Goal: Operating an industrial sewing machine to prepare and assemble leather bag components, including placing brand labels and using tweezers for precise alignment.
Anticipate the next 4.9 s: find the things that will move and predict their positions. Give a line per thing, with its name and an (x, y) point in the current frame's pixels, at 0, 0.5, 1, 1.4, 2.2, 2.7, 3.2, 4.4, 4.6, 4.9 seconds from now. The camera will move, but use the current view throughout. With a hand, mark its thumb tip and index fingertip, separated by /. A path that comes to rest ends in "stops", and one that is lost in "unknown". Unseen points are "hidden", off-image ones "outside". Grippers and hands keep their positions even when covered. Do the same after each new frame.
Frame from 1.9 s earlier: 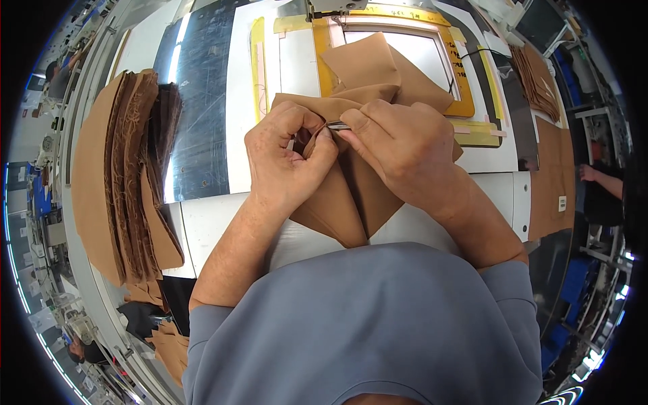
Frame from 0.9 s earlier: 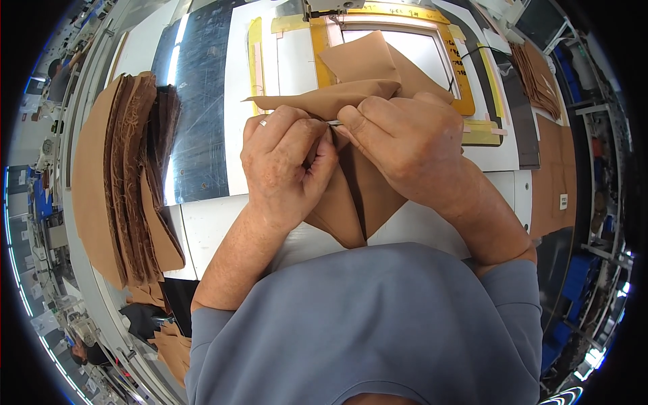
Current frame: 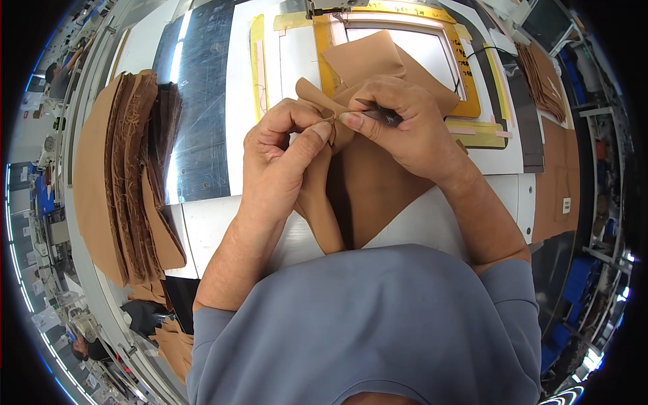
metal thread snips: (381, 114) (375, 112) (373, 118) (354, 118) (341, 125) (344, 127) (375, 128) (349, 126) (348, 129) (357, 127)
left hand: (323, 128)/(324, 133) (331, 143)/(317, 139) (327, 131)/(318, 130) (323, 128)/(316, 127) (327, 137)/(320, 136) (331, 142)/(324, 139) (330, 136)/(327, 134) (330, 141)/(327, 138) stops
right hand: (347, 126)/(352, 107) (348, 125)/(345, 104) (352, 128)/(345, 106) (351, 125)/(352, 97) (358, 133)/(356, 118) (359, 136)/(358, 118) (357, 137)/(355, 116) (362, 136)/(364, 117) stops

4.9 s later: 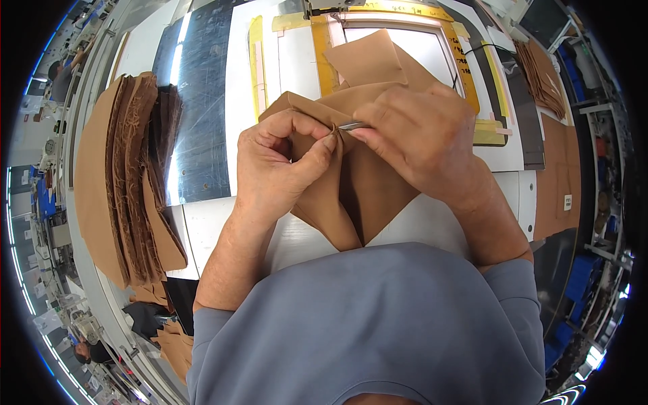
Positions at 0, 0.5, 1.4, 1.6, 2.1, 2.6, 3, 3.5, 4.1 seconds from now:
metal thread snips: (356, 126) (375, 128) (372, 121) (357, 121) (349, 124) (347, 132) (347, 133) (369, 125) (362, 132)
brown pocket piece with brand label: (326, 197) (326, 198) (326, 197) (326, 197) (331, 201) (334, 204) (336, 205) (330, 200) (340, 197)
left hand: (330, 144)/(328, 140) (330, 139)/(325, 138) (331, 138)/(325, 139) (329, 136)/(323, 138) (329, 140)/(322, 141) (328, 146)/(325, 145) (329, 147)/(327, 144) (325, 136)/(322, 135) (323, 134)/(318, 132)
right hand: (362, 138)/(365, 115) (358, 140)/(358, 121) (359, 133)/(364, 111) (362, 133)/(368, 112) (363, 133)/(365, 115) (366, 143)/(365, 122) (369, 146)/(363, 121) (366, 142)/(375, 113) (351, 141)/(339, 136)

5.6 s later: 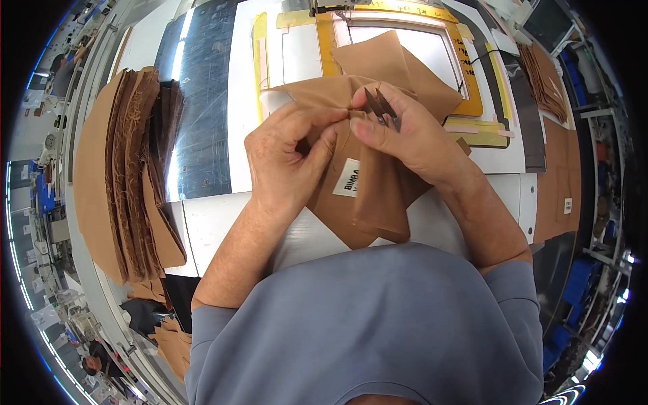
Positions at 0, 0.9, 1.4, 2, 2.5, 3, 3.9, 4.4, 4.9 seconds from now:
metal thread snips: (384, 108) (372, 119) (350, 118) (352, 119) (355, 122) (360, 125) (380, 126) (382, 116) (376, 122)
large brown fabric panel: (380, 137) (359, 156) (358, 159) (358, 159) (357, 160) (358, 161) (369, 161) (371, 163) (365, 162)
brown pocket piece with brand label: (367, 182) (355, 64) (356, 66) (357, 66) (355, 67) (357, 69) (361, 64) stops
left hand: (327, 130)/(335, 115) (322, 118)/(309, 101) (326, 123)/(311, 106) (326, 127)/(308, 112) (326, 131)/(306, 112) (328, 133)/(305, 105) (342, 141)/(320, 97) (343, 142)/(324, 99) (334, 125)/(308, 93)
right hand: (350, 125)/(349, 103) (365, 127)/(369, 109) (354, 127)/(356, 116) (350, 126)/(355, 117) (351, 127)/(356, 123) (352, 131)/(357, 125) (365, 129)/(353, 108) (369, 123)/(367, 109) (366, 135)/(371, 119)

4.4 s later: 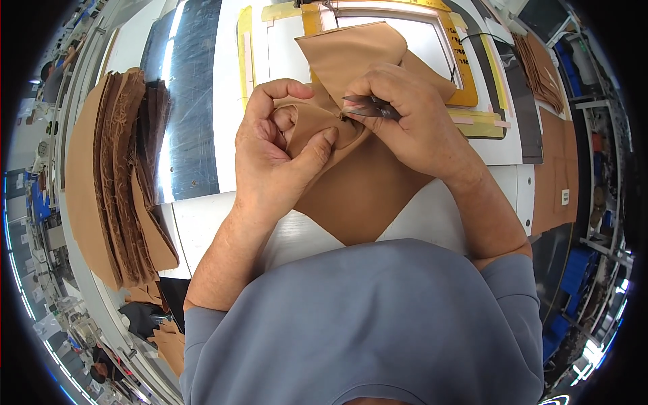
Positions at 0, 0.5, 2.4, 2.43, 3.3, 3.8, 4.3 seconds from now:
metal thread snips: (373, 107) (365, 113) (365, 121) (365, 122) (458, 52) (480, 111) (558, 101)
large brown fabric panel: (361, 157) (357, 156) (359, 157) (359, 157) (364, 146) (342, 101) (342, 101)
brown pocket piece with brand label: (350, 54) (351, 55) (354, 51) (353, 51) (376, 55) (333, 100) (123, 185)
left hand: (331, 136)/(310, 91) (321, 119)/(293, 85) (327, 126)/(296, 90) (325, 125)/(295, 90) (296, 108)/(249, 86) (308, 130)/(301, 104) (60, 197)/(68, 175)
right hand: (359, 115)/(356, 100) (355, 128)/(360, 110) (356, 121)/(347, 102) (356, 121)/(349, 105) (409, 54)/(404, 58) (387, 98)/(379, 96) (540, 81)/(535, 78)

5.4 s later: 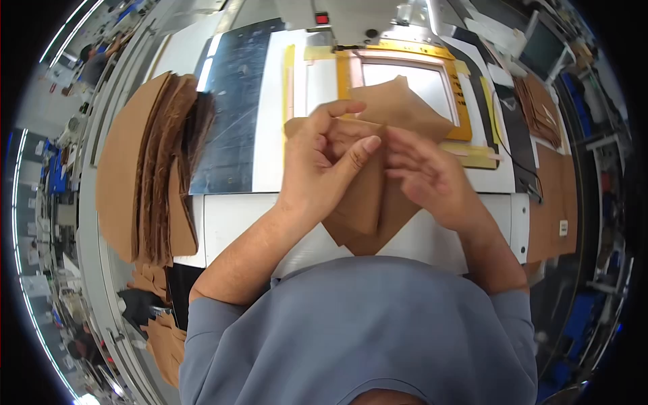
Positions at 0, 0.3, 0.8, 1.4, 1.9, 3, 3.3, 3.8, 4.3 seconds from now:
brown pocket piece with brand label: (356, 187) (376, 184) (372, 190) (372, 192) (377, 192) stops
left hand: (362, 137)/(354, 110) (375, 139)/(373, 122) (376, 137)/(377, 137) (369, 146)/(384, 133) (368, 149)/(390, 137) (370, 147)/(386, 137) (365, 140)/(369, 134) (293, 116)/(302, 104) (359, 155)/(367, 148)
right hand: (414, 171)/(404, 137) (394, 147)/(379, 133) (389, 150)/(382, 152) (389, 153)/(381, 148) (391, 155)/(382, 152) (388, 158)/(380, 153) (387, 156)/(380, 155) (386, 156)/(379, 153) (386, 163)/(375, 155)

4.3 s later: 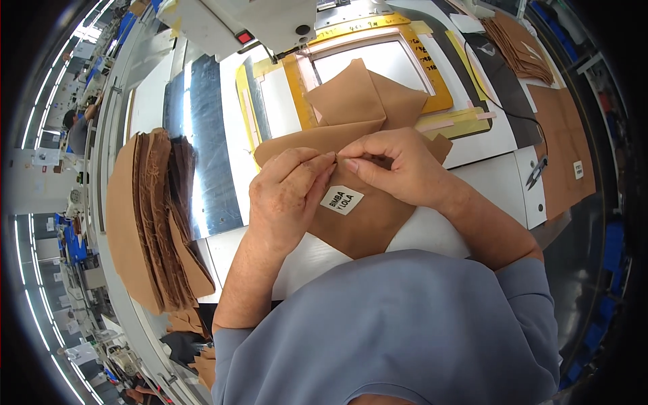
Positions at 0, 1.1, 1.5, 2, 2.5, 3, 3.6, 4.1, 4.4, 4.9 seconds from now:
large brown fabric panel: (359, 142) (359, 142) (359, 142) (368, 164) (364, 188) (363, 192) (325, 208) (215, 204) (218, 197) (208, 194)
brown pocket piece with brand label: (354, 202) (354, 222) (353, 217) (376, 263) (375, 281) (372, 280) (384, 227) (505, 147) (507, 137) (507, 137)
left hand: (323, 167)/(326, 158) (263, 151)/(259, 151) (291, 152)/(283, 151) (350, 262)/(340, 251) (333, 272)/(327, 262) (334, 272)/(331, 265) (323, 258)/(318, 246) (184, 214)/(171, 193) (222, 203)/(204, 188) (294, 240)/(277, 222)
right hand: (354, 165)/(341, 159) (350, 195)/(340, 190) (355, 185)/(345, 181) (380, 257)/(377, 257) (371, 280)/(369, 282) (368, 279)/(366, 280) (367, 187)/(365, 185) (494, 95)/(493, 94) (503, 44)/(504, 39) (490, 13)/(494, 7)

